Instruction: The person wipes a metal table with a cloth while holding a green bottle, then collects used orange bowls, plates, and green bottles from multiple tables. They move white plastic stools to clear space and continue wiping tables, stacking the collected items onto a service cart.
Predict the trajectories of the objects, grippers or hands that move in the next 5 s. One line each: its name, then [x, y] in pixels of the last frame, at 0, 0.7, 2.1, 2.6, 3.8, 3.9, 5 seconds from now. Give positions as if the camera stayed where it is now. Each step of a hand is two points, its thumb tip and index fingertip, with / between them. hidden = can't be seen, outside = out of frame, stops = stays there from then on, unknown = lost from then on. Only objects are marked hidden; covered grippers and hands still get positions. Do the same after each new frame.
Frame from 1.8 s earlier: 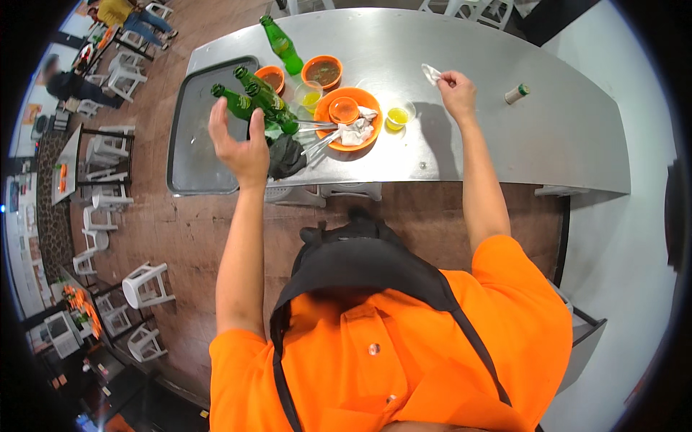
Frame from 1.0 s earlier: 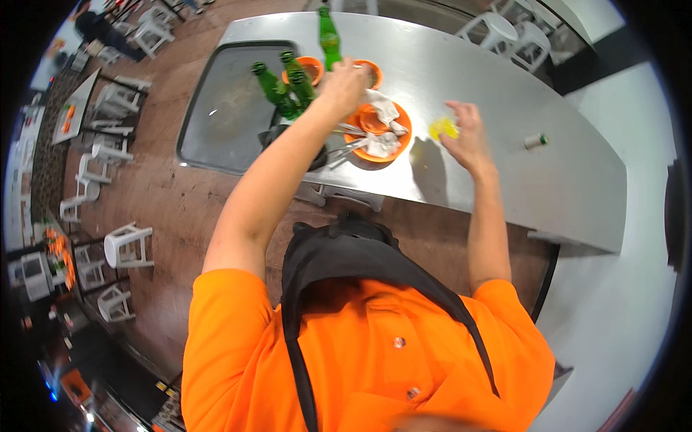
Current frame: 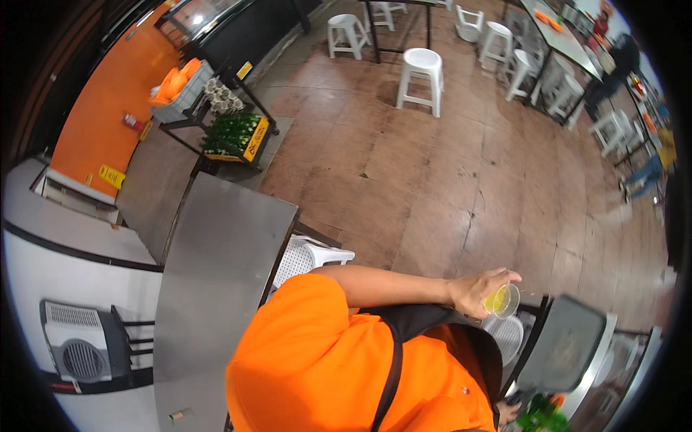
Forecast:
plastic cup with yellow drink: [501, 300] [303, 76] [160, 83] [160, 78] [158, 88] [160, 87] hidden
dark grey cloth: [511, 401] [415, 108] [218, 68] stops
left hand: [486, 311]/[516, 280] [314, 91]/[296, 75] [158, 79]/[156, 83] [168, 81]/[167, 79] [155, 86]/[160, 87] [156, 86]/[161, 86] unknown
right hand: [507, 387]/[516, 393] [410, 106]/[408, 106] [166, 88]/[161, 92] [164, 74]/[153, 79] [167, 80]/[169, 82] [168, 81]/[170, 82] [313, 121]/[321, 125]

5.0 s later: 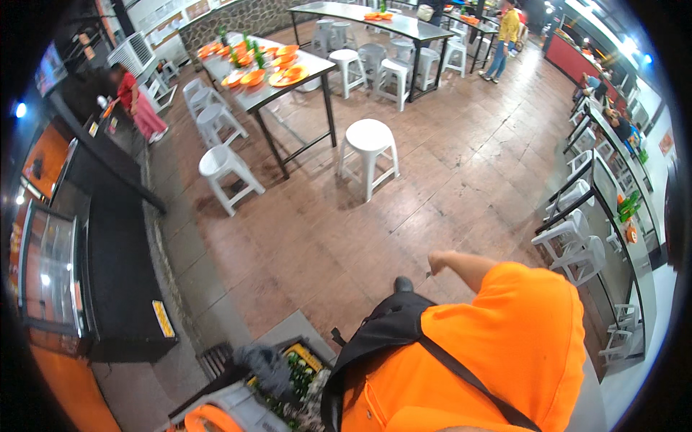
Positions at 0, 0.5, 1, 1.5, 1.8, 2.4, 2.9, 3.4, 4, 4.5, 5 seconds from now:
white plastic stool: [369, 154] [369, 154] [369, 154] [369, 154] [369, 154] [369, 154] [292, 102] [297, 117] [307, 123] [310, 108] [310, 88]
white plastic stool: [347, 70] [347, 70] [347, 70] [347, 70] [347, 70] [347, 70] [347, 70] [343, 69] [293, 94] [286, 103] [289, 103]
right hand: [430, 276]/[434, 271] [444, 201]/[447, 203] [471, 184]/[474, 190] [422, 95]/[425, 97] [409, 80]/[413, 83] [398, 71]/[403, 74] [358, 71]/[360, 74] [347, 63]/[347, 68] [304, 80]/[307, 78] [300, 91]/[301, 92] [311, 77]/[304, 75]

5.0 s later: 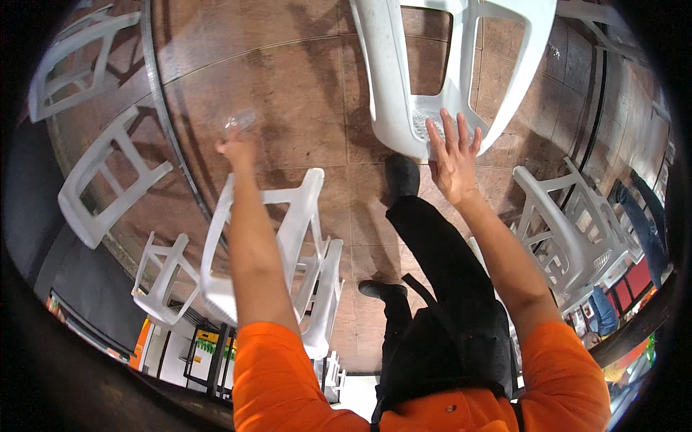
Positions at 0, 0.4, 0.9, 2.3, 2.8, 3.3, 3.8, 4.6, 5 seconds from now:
white plastic stool: [443, 76] [453, 18] hidden hidden hidden hidden hidden hidden hidden
empty clear plastic cup: [240, 121] [288, 142] [341, 317] hidden hidden hidden hidden hidden hidden
left hand: [252, 131]/[239, 125] [293, 139]/[292, 132] [344, 263]/[323, 217] unknown
right hand: [437, 157]/[428, 122] [450, 171]/[446, 151] unknown

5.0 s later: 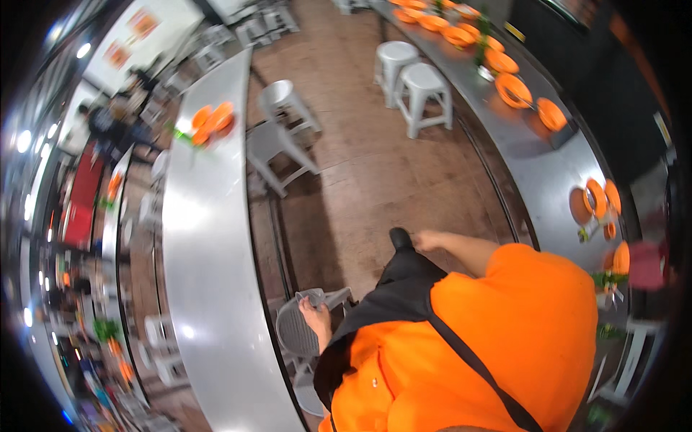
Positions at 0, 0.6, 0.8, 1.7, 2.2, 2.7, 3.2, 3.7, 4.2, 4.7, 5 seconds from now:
empty clear plastic cup: [310, 299] [282, 143] [263, 102] [245, 88] [202, 123] [192, 151] [198, 152] hidden hidden hidden hidden
orange bowl with spoon and fork: [221, 119] [221, 119] [221, 119] [221, 119] [221, 119] [223, 114] [205, 115] [236, 75] [427, 49] [461, 57] [461, 57]
small orange soup bowl: [201, 136] [201, 136] [201, 136] [201, 136] [201, 136] [201, 136] [205, 133] [207, 136] [363, 43] [434, 37] [437, 37]
left hand: [321, 303]/[306, 295] [291, 156]/[279, 143] [271, 116]/[262, 103] [256, 90]/[244, 87] [213, 120]/[201, 124] [198, 143]/[197, 150] [203, 147]/[202, 155] [212, 142]/[211, 153] [353, 50]/[350, 57] [412, 52]/[410, 55] [285, 71]/[275, 67]
right hand: [421, 250]/[423, 245] [401, 132]/[405, 130] [381, 117]/[384, 116] [315, 69]/[316, 70] [232, 95]/[234, 98] [227, 110]/[230, 112] [213, 111]/[214, 110] [249, 78]/[249, 78] [438, 57]/[441, 58] [425, 86]/[426, 89] [326, 66]/[327, 64]

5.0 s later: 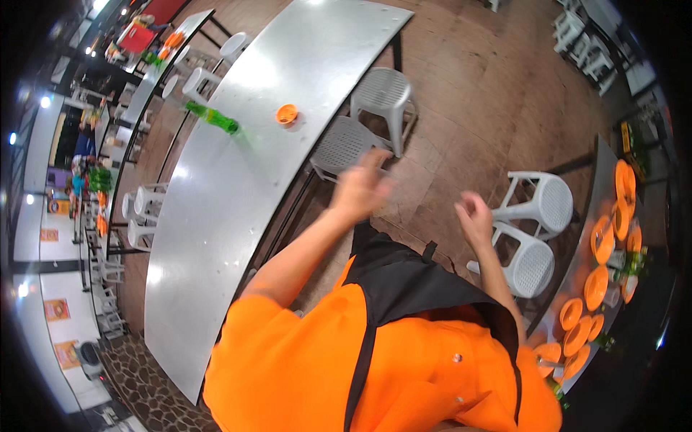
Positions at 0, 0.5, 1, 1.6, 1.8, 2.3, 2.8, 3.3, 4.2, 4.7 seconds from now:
empty clear plastic cup: hidden hidden hidden hidden [638, 218] [645, 212] [640, 215] [636, 219] [622, 246] hidden
tiny orange sauce dish: [287, 114] [282, 121] [502, 231] [512, 388] [518, 388] [518, 388] [518, 388] [518, 388] [518, 388] hidden
green glass soda bottle: [214, 118] [208, 119] [332, 88] [607, 261] [639, 238] [645, 232] [630, 240] [628, 237] [628, 237] hidden
green glass soda bottle: [553, 384] [553, 384] [553, 384] [553, 384] [553, 384] [589, 394] [627, 280] [631, 281] hidden hidden
green glass soda bottle: [610, 341] [610, 341] [610, 341] [610, 341] [610, 341] [610, 341] [610, 341] [609, 341] [643, 285] hidden
left hand: [388, 185]/[381, 158] [207, 107]/[197, 115] [328, 85]/[324, 81] [620, 269]/[619, 252] [652, 250]/[649, 234] [655, 240]/[653, 221] [638, 248]/[638, 231] [638, 236]/[640, 226] [616, 242]/[623, 246] [614, 104]/[614, 102]
right hand: [455, 209]/[461, 200] [292, 130]/[286, 118] [490, 229]/[500, 229] [510, 380]/[516, 394] [543, 389]/[540, 410] [590, 401]/[589, 405] [631, 274]/[632, 285] [613, 344]/[610, 359] unknown

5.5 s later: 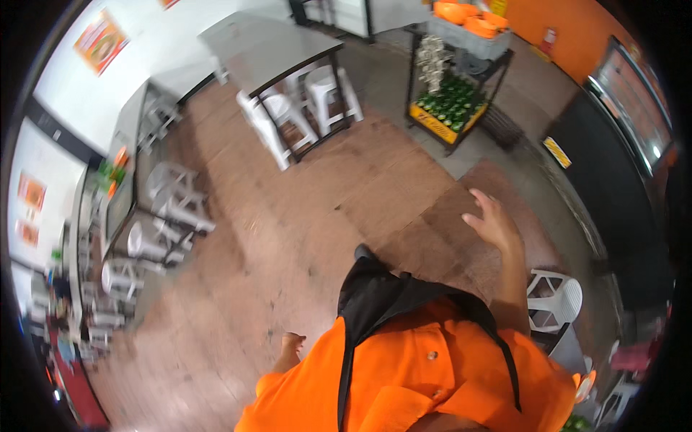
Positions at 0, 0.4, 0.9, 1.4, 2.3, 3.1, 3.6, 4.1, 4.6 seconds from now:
black and cream patterned cloth: [431, 62] [423, 57] [379, 154] [309, 308] outside outside outside outside outside
left hand: [305, 337]/[301, 342] [279, 180]/[271, 178] [381, 311]/[381, 322] [358, 340]/[345, 367] outside outside outside outside outside
right hand: [468, 217]/[475, 190] [431, 54]/[435, 56] [359, 81]/[362, 78] [282, 288]/[280, 285] unknown

